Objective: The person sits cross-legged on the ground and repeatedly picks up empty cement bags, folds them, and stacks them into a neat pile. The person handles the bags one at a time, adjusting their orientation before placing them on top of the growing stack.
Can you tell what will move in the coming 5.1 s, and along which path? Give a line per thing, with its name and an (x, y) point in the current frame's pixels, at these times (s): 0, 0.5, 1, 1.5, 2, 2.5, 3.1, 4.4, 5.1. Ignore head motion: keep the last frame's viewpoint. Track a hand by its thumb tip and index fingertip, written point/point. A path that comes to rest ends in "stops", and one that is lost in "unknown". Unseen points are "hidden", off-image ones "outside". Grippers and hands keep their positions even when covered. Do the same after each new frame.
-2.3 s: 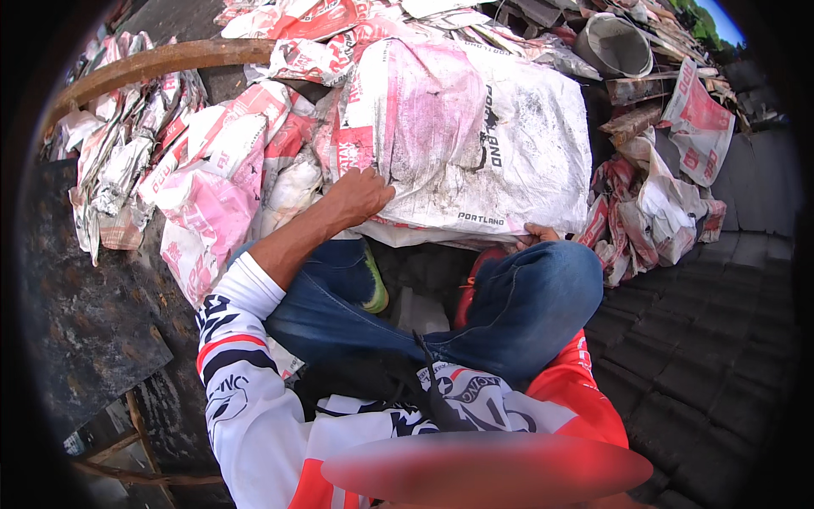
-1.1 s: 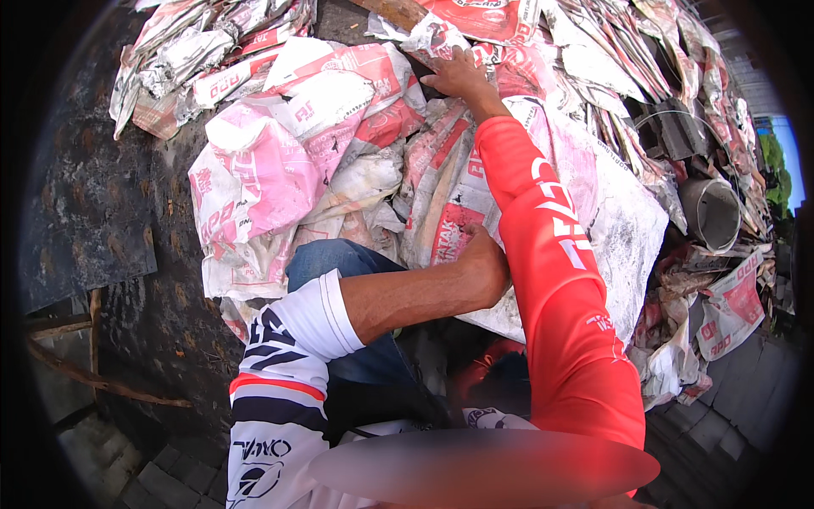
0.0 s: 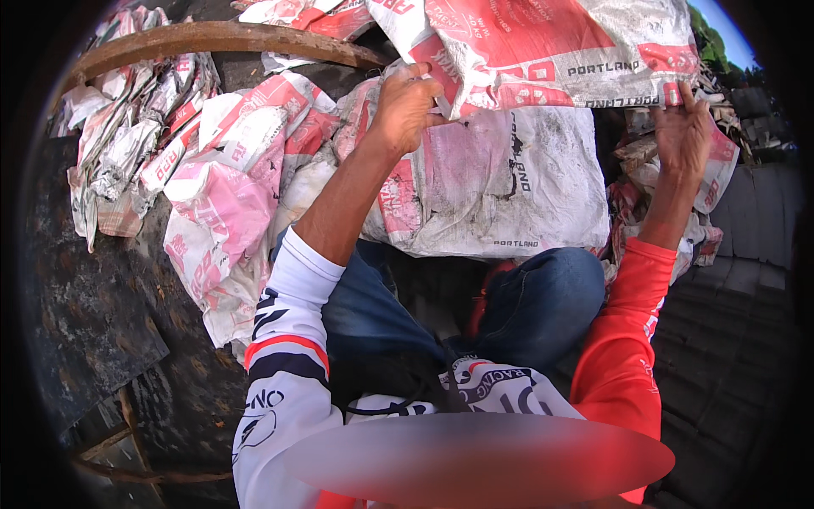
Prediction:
red and white APO cement bag: (541, 45) (516, 120) (482, 159) (485, 165) (475, 146) (473, 157) stops
pink and white APO cement bag: (219, 210) (219, 210) (219, 210) (219, 210) (219, 210) (215, 216) (348, 31) (485, 130) (569, 115)
left hand: (436, 73)/(431, 68) (463, 137)/(448, 138) (381, 211)/(374, 208) (427, 207)/(396, 162) (412, 183)/(389, 147) (272, 210)/(251, 209) outside (371, 79)/(349, 103) (412, 16)/(410, 13)
right hand: (699, 102)/(675, 81) (618, 183)/(600, 173) (565, 250)/(544, 244) (538, 232)/(561, 212) (519, 201)/(527, 189) (653, 174)/(650, 167) outside (567, 78)/(568, 61) (680, 84)/(677, 73)

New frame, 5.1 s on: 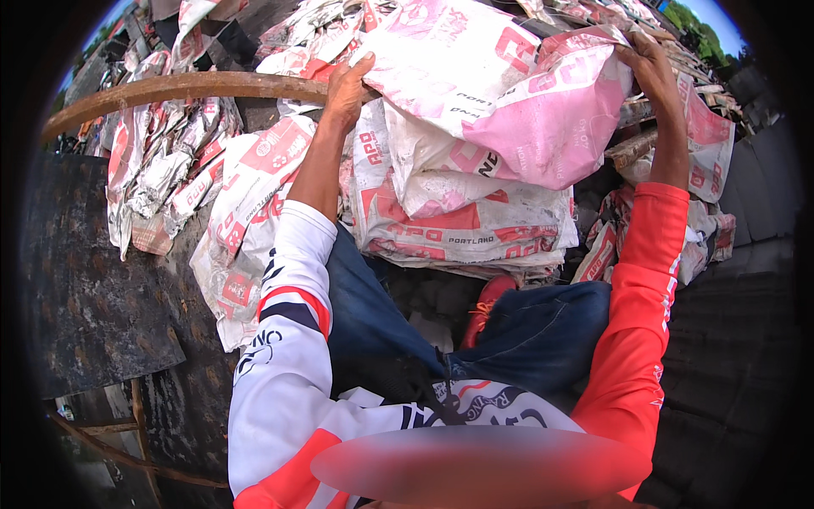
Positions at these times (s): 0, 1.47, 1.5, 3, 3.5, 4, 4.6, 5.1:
pink and white APO cement bag: (496, 102) (486, 169) (480, 173) (463, 180) (457, 192) (471, 175) (465, 186) (465, 186)
left hand: (367, 54)/(371, 53) (351, 231)/(348, 218) (349, 233)/(342, 219) (429, 179)/(416, 144) (431, 189)/(420, 157) (454, 187)/(438, 155) (405, 156)/(399, 136) (218, 249)/(231, 250)
right hand: (624, 50)/(621, 42) (598, 234)/(599, 229) (592, 243)/(594, 237) (515, 156)/(528, 130) (506, 169)/(519, 148) (543, 182)/(557, 158) (567, 192)/(574, 180) (652, 108)/(647, 103)

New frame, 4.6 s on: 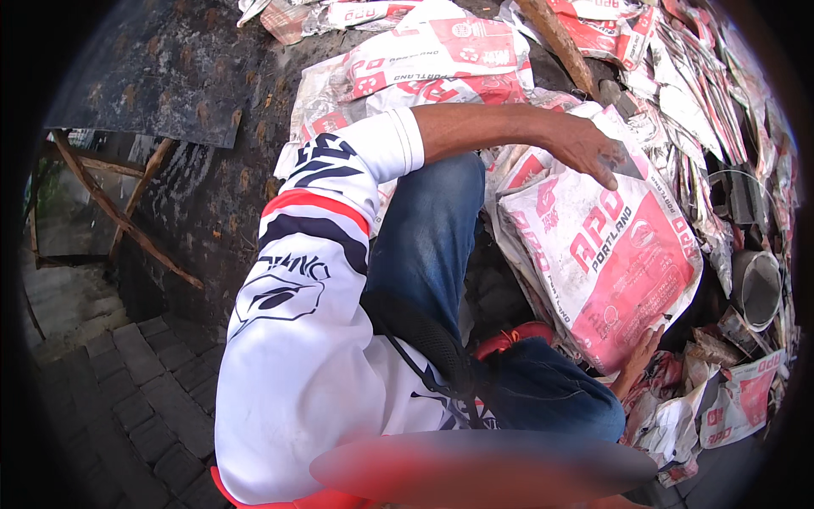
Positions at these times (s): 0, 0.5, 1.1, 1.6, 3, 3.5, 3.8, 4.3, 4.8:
red and white APO cement bag with date stamp: (432, 64) (436, 69) (464, 2) outside (642, 106) (636, 198) (610, 226) (610, 228) (615, 246)
left hand: (597, 186)/(603, 156) (343, 79)/(355, 89) outside unknown
right hand: (651, 330)/(663, 325) (750, 380)/(753, 366) (771, 190)/(771, 167) (660, 124)/(673, 118) unknown

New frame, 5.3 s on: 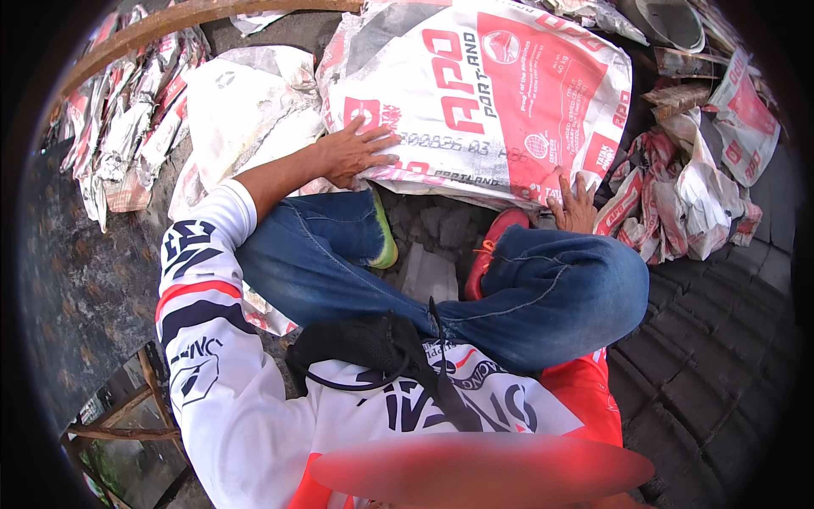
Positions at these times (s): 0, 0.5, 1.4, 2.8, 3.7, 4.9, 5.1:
white cement bag with grey corner: (252, 112) (252, 112) (235, 108) outside (495, 67) (490, 66) (494, 30)
left hand: (355, 188)/(395, 159) (321, 84)/(314, 53) (162, 139)/(159, 139) unknown
right hand: (552, 200)/(563, 177) (629, 181)/(621, 172) (563, 161)/(562, 128) unknown

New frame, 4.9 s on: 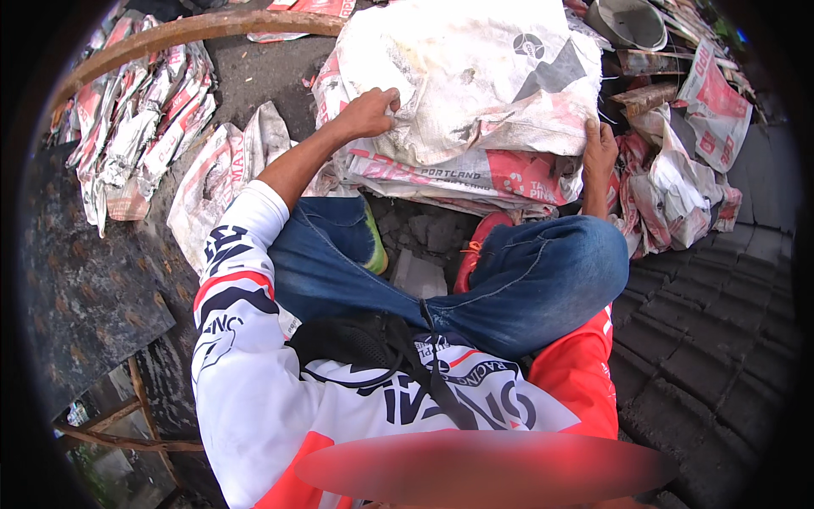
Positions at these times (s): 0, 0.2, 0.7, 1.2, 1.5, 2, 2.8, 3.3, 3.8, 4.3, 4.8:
white cement bag with grey corner: (468, 79) (471, 46) (481, 49) (489, 84) (478, 90) (444, 122) (459, 97) (446, 88) stops
white Mayon Premium cement bag: (223, 178) (223, 178) (223, 178) (223, 178) (223, 178) (223, 178) (223, 178) (223, 178) (223, 178) (228, 214) (230, 203)
left hand: (386, 114)/(386, 103) (323, 31)/(321, 36) (289, 57)/(284, 57) (351, 55)/(334, 43) (436, 91)/(435, 53) (369, 129)/(374, 84) (428, 184)/(437, 148) (430, 147)/(423, 111) (341, 79)/(339, 86) (277, 221)/(263, 220) (235, 194)/(231, 194)
right hand: (592, 118)/(587, 122) (630, 85)/(624, 89) (661, 109)/(657, 112) (609, 100)/(628, 92) (520, 76)/(530, 47) (494, 142)/(504, 130) (526, 61)/(544, 37) (524, 94)/(532, 88) (594, 70)/(601, 69) (686, 97)/(670, 87) (684, 68)/(667, 50)

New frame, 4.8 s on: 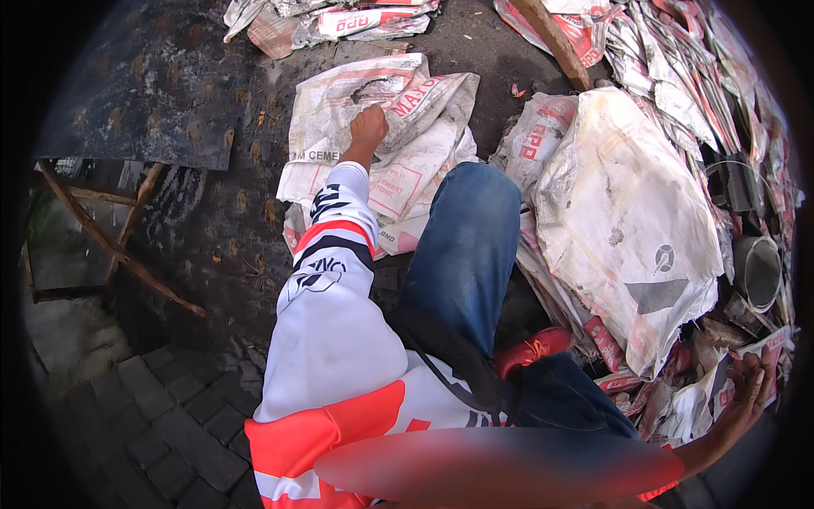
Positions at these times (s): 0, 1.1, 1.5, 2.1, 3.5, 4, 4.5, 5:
white Mayon Premium cement bag: (379, 127) (529, 15) (714, 181) (670, 222) (625, 228) (579, 236) (610, 218) (616, 213)
left hand: (382, 120)/(378, 117) outside (694, 248)/(693, 228) (651, 265)/(626, 260) (575, 192)/(590, 148) (543, 198)/(543, 163) (542, 230)/(550, 194) (529, 224)/(549, 211)
right hand: (760, 371)/(763, 349) (730, 150)/(744, 119) (750, 269)/(760, 236) (677, 315)/(671, 298) (654, 280)/(681, 275) (616, 263)/(625, 260) (610, 239)/(621, 222) (659, 199)/(665, 200)

